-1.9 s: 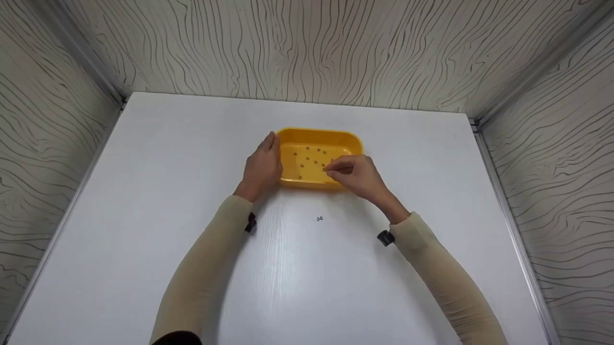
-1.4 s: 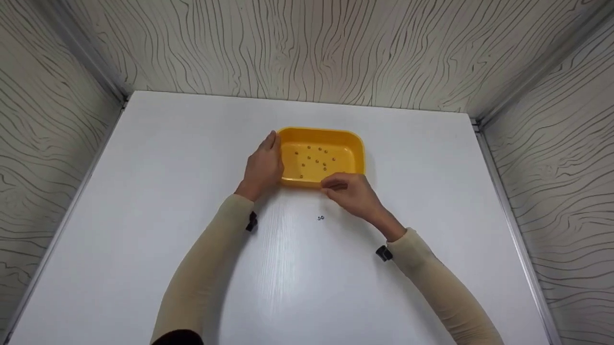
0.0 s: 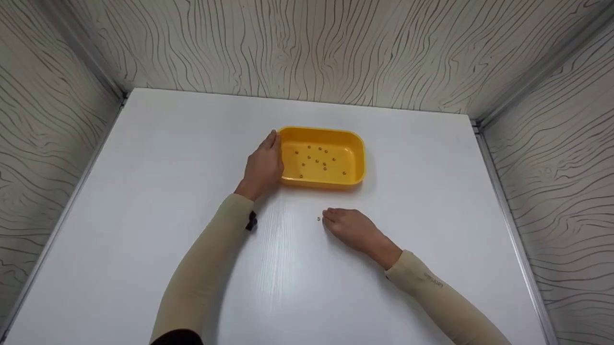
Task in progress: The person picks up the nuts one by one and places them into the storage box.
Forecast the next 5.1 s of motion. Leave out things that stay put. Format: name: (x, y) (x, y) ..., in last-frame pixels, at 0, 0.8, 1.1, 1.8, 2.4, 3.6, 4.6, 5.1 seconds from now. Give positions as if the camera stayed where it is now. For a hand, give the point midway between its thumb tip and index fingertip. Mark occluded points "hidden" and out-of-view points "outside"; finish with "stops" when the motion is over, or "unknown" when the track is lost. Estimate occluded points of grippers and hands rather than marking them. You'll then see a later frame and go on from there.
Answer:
small metal nut: hidden hidden hidden hidden hidden (309, 159) (303, 150) (298, 150)
right hand: (336, 228) (338, 228) (339, 228) (336, 226) (333, 212) (319, 172) (310, 157) (306, 156)

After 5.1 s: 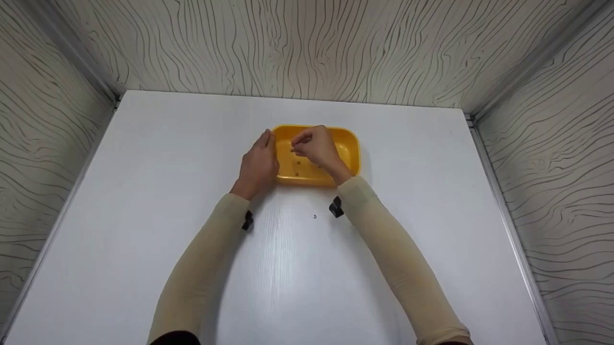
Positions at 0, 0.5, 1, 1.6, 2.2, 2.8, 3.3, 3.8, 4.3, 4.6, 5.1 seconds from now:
small metal nut: (293, 149) (288, 164) stops
small metal nut: (315, 217) (315, 217) (315, 217) (315, 217) hidden hidden hidden hidden hidden hidden (322, 172)
right hand: (300, 154) (303, 149) (304, 160) (306, 205) (326, 229) (329, 231) (329, 231) (329, 230) (331, 222) (332, 210) (332, 184)

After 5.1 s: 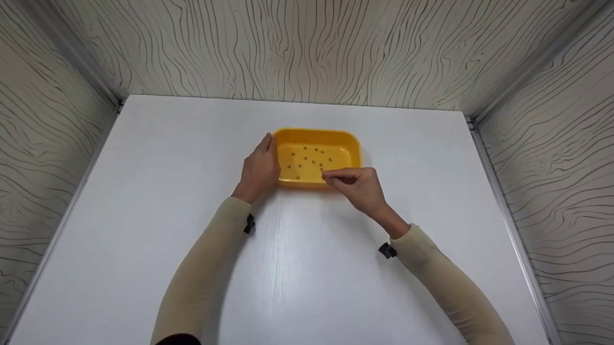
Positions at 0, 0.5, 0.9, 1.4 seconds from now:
small metal nut: (323, 174) (326, 160) (326, 149) (332, 141)
right hand: (333, 187) (336, 165) (337, 154) (342, 145)

